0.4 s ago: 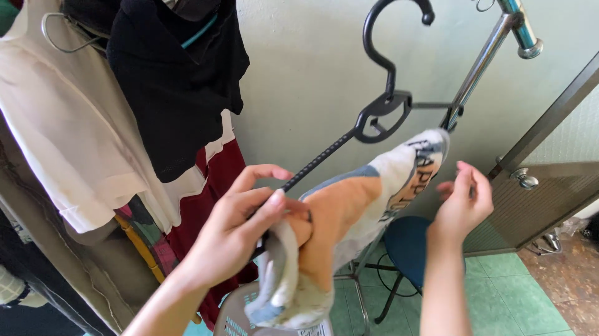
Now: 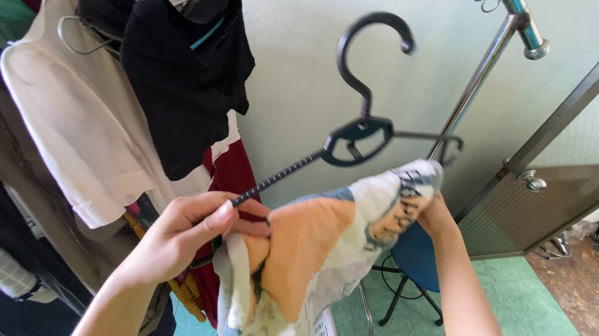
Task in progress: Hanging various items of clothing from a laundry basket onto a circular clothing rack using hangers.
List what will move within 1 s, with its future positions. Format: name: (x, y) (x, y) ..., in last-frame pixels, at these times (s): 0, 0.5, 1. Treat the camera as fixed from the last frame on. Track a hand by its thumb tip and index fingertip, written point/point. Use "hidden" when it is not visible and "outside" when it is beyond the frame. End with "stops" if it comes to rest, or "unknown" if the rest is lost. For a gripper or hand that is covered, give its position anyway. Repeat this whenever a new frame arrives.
black plastic hanger: (358, 141) (348, 130) (325, 103)
white and orange printed cloth: (323, 243) (325, 236) (317, 218)
left hand: (233, 207)/(259, 215) (224, 210)/(237, 238) (212, 191)/(232, 222)
right hand: (409, 189)/(405, 176) (411, 150)/(409, 147) (423, 149)/(416, 156)

